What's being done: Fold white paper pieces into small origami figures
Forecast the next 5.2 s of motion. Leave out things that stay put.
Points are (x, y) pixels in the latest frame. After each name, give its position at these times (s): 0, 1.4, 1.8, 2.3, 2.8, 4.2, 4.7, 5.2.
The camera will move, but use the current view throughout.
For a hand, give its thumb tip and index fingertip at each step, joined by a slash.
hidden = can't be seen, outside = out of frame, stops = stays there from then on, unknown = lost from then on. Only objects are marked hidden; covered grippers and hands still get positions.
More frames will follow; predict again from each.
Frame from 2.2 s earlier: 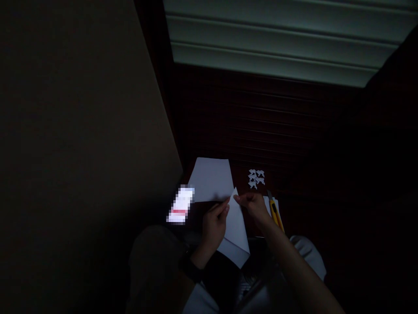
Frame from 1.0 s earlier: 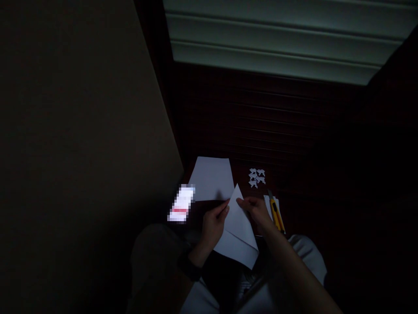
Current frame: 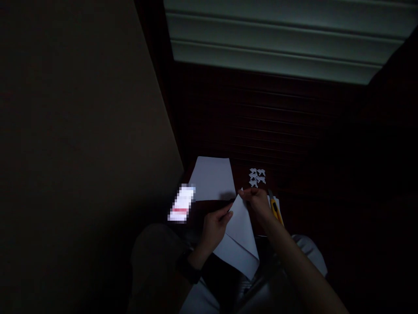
folded white paper sheet: (239, 236) (238, 236) (238, 237) (239, 237) (237, 232) (236, 227) stops
right hand: (241, 191)/(242, 194) (244, 192)/(242, 191) (244, 194)/(242, 193) (245, 191)/(242, 189) (238, 202)/(237, 207) (241, 199)/(239, 203) stops

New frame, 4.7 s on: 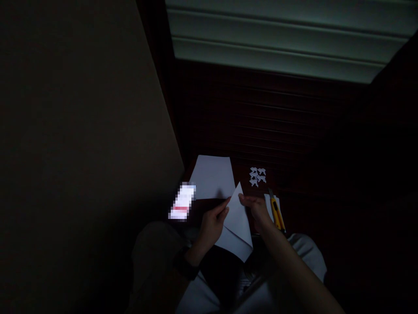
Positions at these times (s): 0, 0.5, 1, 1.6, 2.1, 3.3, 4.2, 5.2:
left hand: (229, 210)/(231, 198) (230, 207)/(232, 202) (228, 207)/(230, 208) (227, 211)/(229, 201) (228, 213)/(229, 202) (224, 209)/(226, 201) stops
right hand: (241, 197)/(239, 200) (241, 198)/(239, 202) (240, 200)/(238, 205) (244, 198)/(242, 201) (245, 196)/(244, 199) (244, 199)/(242, 204) (243, 202)/(242, 207) (244, 202)/(242, 209)

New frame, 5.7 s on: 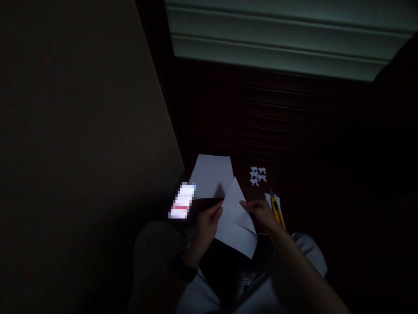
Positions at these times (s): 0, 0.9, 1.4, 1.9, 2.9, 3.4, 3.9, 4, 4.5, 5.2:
folded white paper sheet: (236, 222) (235, 218) (231, 219) (230, 218) (226, 226) (224, 223) (225, 221) (225, 221) (224, 220) (226, 224)
left hand: (223, 210)/(224, 201) (221, 208)/(222, 200) (222, 205)/(225, 203) (220, 204)/(223, 205) (219, 192)/(221, 196) (216, 189)/(218, 194) (218, 191)/(220, 193) (217, 192)/(220, 193) (216, 192)/(218, 194) (220, 194)/(222, 196)
right hand: (244, 203)/(243, 209) (244, 203)/(243, 211) (243, 207)/(241, 215) (243, 207)/(242, 214) (241, 214)/(244, 222) (245, 218)/(246, 226) (247, 219)/(248, 227) (248, 220)/(250, 228) (256, 214)/(252, 220) (246, 220)/(243, 222)

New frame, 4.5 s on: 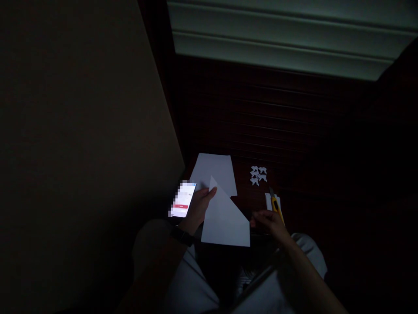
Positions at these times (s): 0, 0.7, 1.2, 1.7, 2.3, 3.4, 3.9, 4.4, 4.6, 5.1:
folded white paper sheet: (223, 219) (225, 223) (225, 222) (233, 222) (236, 231) (241, 227) (244, 237) (233, 223) (234, 209) (238, 203)
left hand: (216, 191)/(218, 193) (220, 193)/(222, 195) (214, 195)/(218, 195) (221, 198)/(226, 197) (233, 220)/(236, 221) (217, 207)/(220, 208) (236, 220)/(237, 223) (224, 213)/(223, 215) (222, 204)/(222, 206) (230, 208)/(231, 207)
right hand: (256, 214)/(252, 220) (246, 219)/(243, 221) (256, 222)/(251, 226) (239, 212)/(241, 219) (240, 221)/(238, 222) (253, 216)/(249, 218) (247, 221)/(243, 226) (266, 215)/(265, 220) (272, 199)/(269, 193) (244, 205)/(243, 201)

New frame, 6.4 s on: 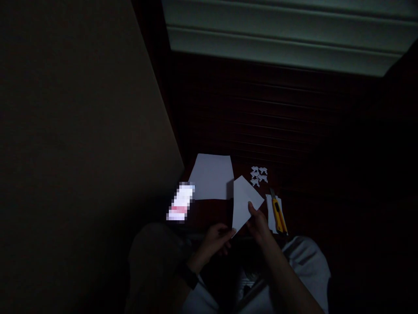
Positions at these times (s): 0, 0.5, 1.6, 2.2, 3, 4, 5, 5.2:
folded white paper sheet: (244, 200) (244, 200) (237, 215) (236, 210) (238, 215) (237, 217) (232, 207) (236, 212)
left hand: (233, 230)/(231, 233) (233, 238)/(232, 239) (215, 210)/(219, 210) (220, 198)/(221, 200) (222, 207)/(223, 205) (217, 203)/(219, 201) (232, 208)/(232, 206) (234, 215)/(233, 212)
right hand: (251, 205)/(249, 202) (251, 205)/(248, 202) (245, 210)/(241, 209) (247, 204)/(243, 202) (247, 208)/(244, 205) (249, 211)/(245, 207) (244, 216)/(244, 202) (246, 211)/(241, 207)

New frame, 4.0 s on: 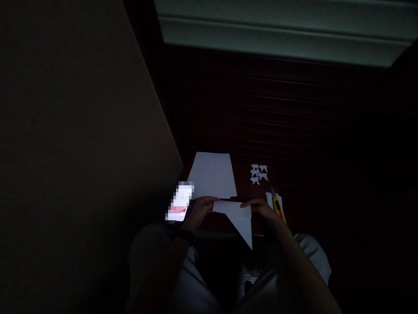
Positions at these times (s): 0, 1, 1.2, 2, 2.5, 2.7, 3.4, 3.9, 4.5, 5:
folded white paper sheet: (237, 215) (232, 206) (236, 211) (234, 209) (240, 203) (241, 203) (242, 214) (240, 220) stops
left hand: (216, 203)/(219, 200) (232, 208)/(232, 205) (234, 214)/(233, 210) (233, 222)/(235, 209) (219, 201)/(226, 200) (225, 207)/(229, 205) (232, 220)/(234, 216) (234, 224)/(236, 219) (232, 222)/(236, 220) (232, 216)/(235, 220)
right hand: (249, 210)/(244, 206) (243, 215)/(244, 200) (246, 210)/(241, 206) (241, 217)/(239, 212) (243, 214)/(244, 204) (243, 212)/(244, 203) (261, 203)/(263, 192) (242, 223)/(242, 221) (241, 220)/(241, 220) (241, 218)/(240, 218)

